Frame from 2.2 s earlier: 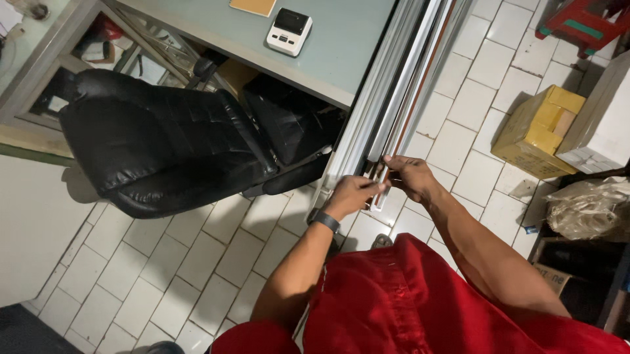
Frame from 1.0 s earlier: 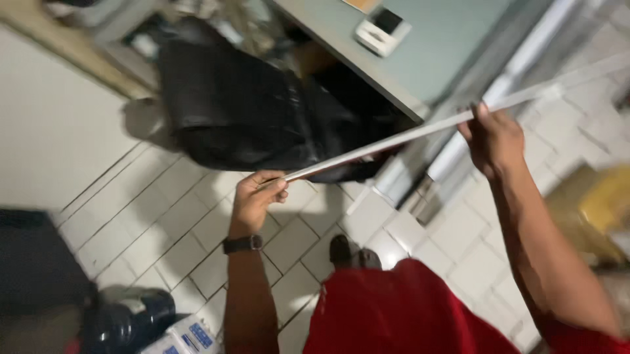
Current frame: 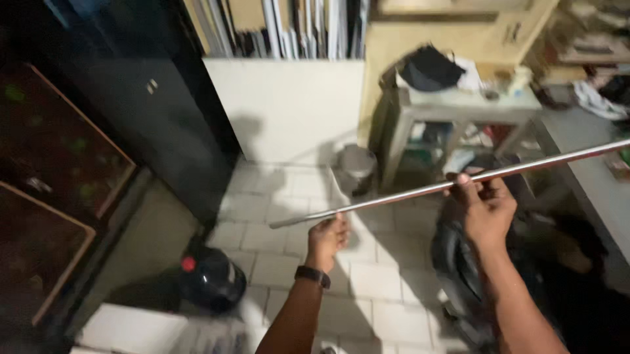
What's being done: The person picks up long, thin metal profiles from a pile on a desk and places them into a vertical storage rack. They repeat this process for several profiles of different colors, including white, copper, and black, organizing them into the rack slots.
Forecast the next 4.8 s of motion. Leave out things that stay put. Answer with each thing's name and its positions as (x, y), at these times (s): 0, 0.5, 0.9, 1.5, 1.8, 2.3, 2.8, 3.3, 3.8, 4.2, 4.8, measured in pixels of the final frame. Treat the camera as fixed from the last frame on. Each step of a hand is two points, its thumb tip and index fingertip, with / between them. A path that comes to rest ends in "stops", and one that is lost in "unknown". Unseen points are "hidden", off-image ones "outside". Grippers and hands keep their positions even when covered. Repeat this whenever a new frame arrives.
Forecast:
copper and silver metal profile: (453, 184) (353, 44) outside outside outside outside outside outside outside (320, 10) (321, 34)
left hand: (337, 210)/(341, 214) (334, 84)/(335, 75) (317, 20)/(317, 15) outside outside outside outside (324, 22)/(323, 17) outside (326, 15)/(325, 14) (323, 33)/(322, 33)
right hand: (452, 172)/(461, 168) (330, 62)/(338, 56) (315, 3)/outside outside outside outside (317, 1)/outside outside (320, 5)/(321, 5) outside (321, 16)/(321, 14)

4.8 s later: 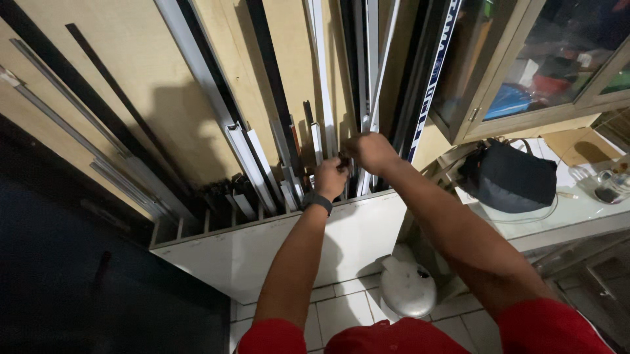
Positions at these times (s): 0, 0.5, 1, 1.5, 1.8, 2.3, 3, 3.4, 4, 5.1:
left hand: (346, 165)/(341, 160) (342, 173)/(342, 178) (343, 206)/(346, 202) (415, 311)/(417, 304) outside outside outside unknown
right hand: (347, 151)/(345, 147) (355, 159)/(350, 159) (383, 211)/(385, 206) (478, 341)/(480, 334) outside outside unknown

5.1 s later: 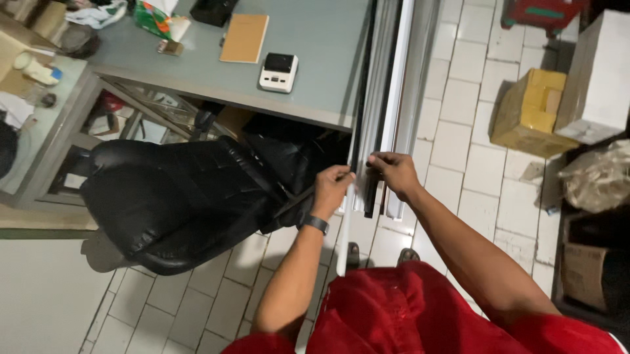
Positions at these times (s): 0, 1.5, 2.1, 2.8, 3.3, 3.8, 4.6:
thin grey and copper metal profile: (356, 133) (353, 138) (359, 134) (364, 146) (366, 151) (355, 143) (52, 258)
left hand: (354, 175)/(352, 168) (356, 177)/(346, 170) (354, 170)/(349, 158) (365, 185)/(359, 178) (369, 194)/(361, 183) (345, 216)/(339, 198) (159, 344)/(136, 325)
right hand: (366, 157)/(370, 156) (359, 152)/(361, 151) (358, 156)/(360, 157) (363, 175)/(363, 172) (363, 166)/(365, 167) (358, 101)/(359, 102) (99, 291)/(91, 279)

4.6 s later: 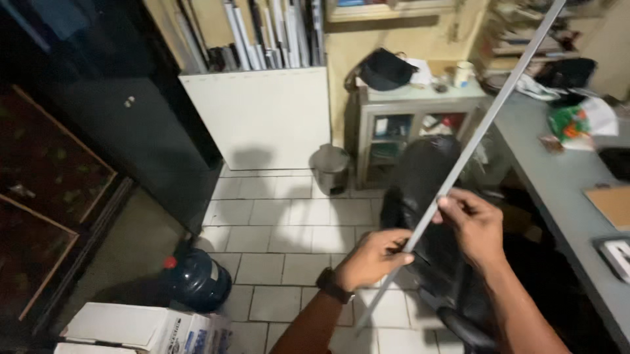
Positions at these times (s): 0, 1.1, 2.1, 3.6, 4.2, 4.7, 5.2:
thin grey and copper metal profile: (461, 163) (272, 1) outside outside (279, 13) (287, 38) (287, 49)
left hand: (414, 256)/(418, 233) (276, 33)/(274, 26) outside (277, 17)/(278, 15) (284, 22)/(284, 21) (291, 46)/(288, 48) (286, 51)/(287, 53)
right hand: (438, 198)/(442, 189) (270, 9)/(273, 4) outside (276, 4)/outside (280, 7)/outside (283, 20)/(281, 18) (290, 49)/(288, 46)

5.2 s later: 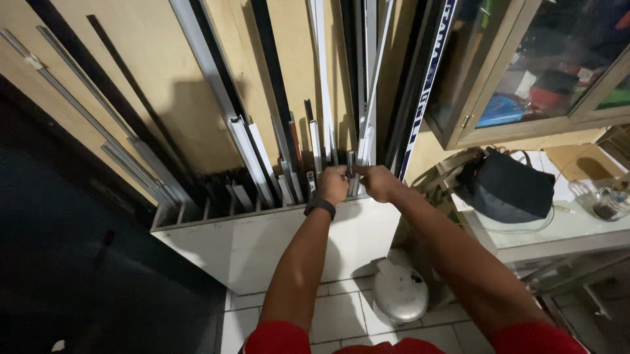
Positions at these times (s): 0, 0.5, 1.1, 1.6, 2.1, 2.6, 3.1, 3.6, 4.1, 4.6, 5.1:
left hand: (347, 175)/(349, 178) (365, 215)/(369, 208) outside outside outside unknown
right hand: (359, 178)/(350, 168) (395, 234)/(393, 226) outside outside unknown

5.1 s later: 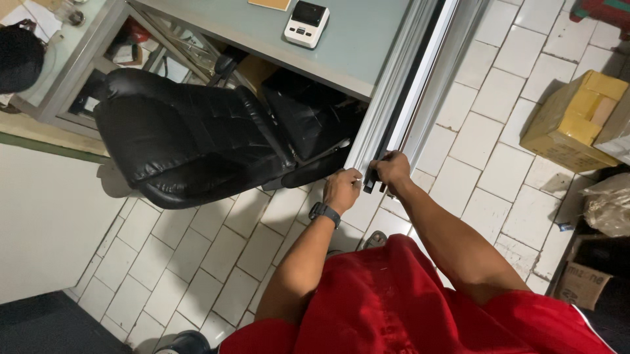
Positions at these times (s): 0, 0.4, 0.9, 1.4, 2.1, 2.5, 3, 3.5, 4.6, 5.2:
black metal profile: (404, 94) (405, 92) (403, 91) (404, 91) (401, 92) (399, 92) (385, 85) (383, 86) (359, 109) (296, 111)
left hand: (357, 181)/(359, 176) (368, 174)/(368, 169) (368, 170)/(363, 164) (369, 184)/(364, 176) (363, 184)/(362, 179) (365, 183)/(361, 176) (353, 178)/(352, 171) (355, 179)/(352, 173) (338, 192)/(333, 182) (303, 178)/(299, 167)
right hand: (369, 165)/(381, 160) (371, 161)/(381, 156) (371, 158)/(378, 164) (375, 160)/(374, 158) (374, 162)/(374, 157) (371, 162)/(372, 157) (379, 165)/(379, 161) (367, 187)/(374, 163) (357, 98)/(364, 93) (287, 129)/(287, 116)

